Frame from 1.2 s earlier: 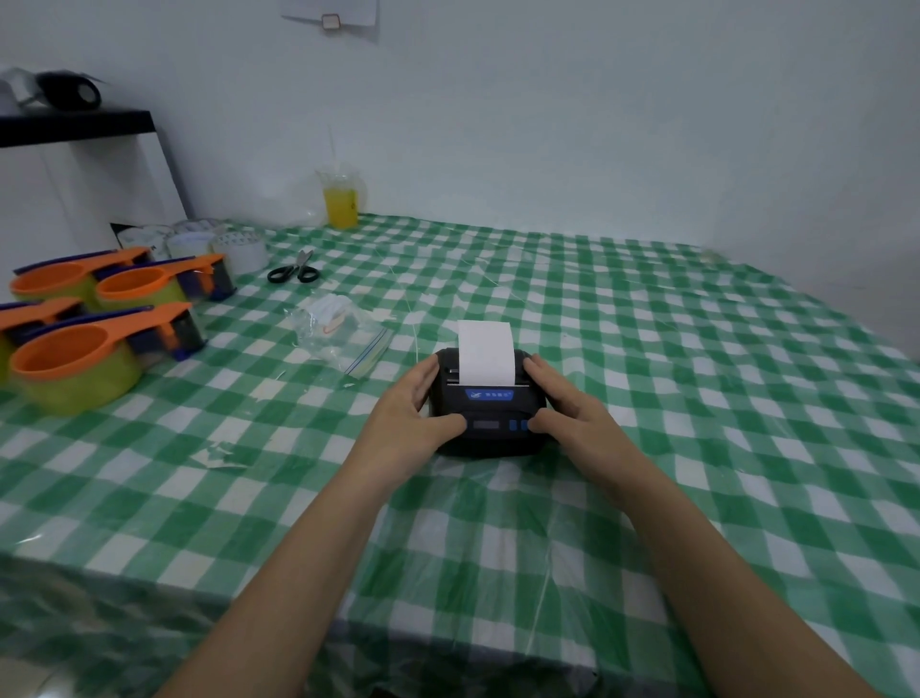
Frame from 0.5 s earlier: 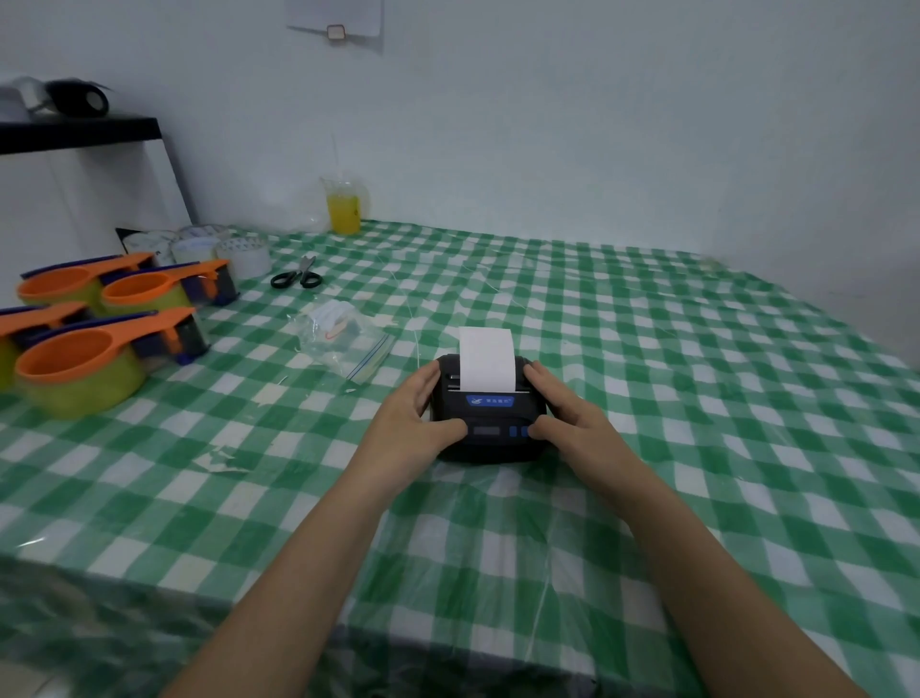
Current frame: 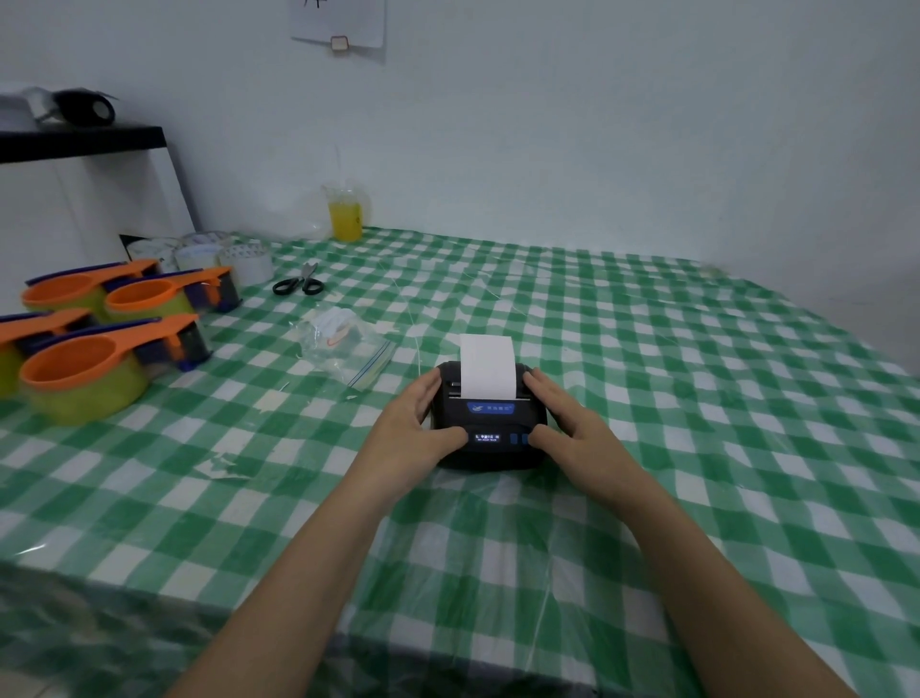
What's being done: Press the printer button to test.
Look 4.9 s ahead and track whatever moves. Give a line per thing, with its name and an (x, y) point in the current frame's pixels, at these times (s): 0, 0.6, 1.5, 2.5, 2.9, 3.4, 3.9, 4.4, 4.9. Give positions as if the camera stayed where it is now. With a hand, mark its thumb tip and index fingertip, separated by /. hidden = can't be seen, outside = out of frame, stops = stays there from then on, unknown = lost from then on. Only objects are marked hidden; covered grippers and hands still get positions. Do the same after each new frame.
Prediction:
left hand: (462, 436)/(440, 365) (464, 433)/(436, 360) (463, 429)/(456, 359) (460, 423)/(455, 356) stops
right hand: (529, 429)/(523, 369) (540, 400)/(515, 365) (526, 433)/(512, 367) stops

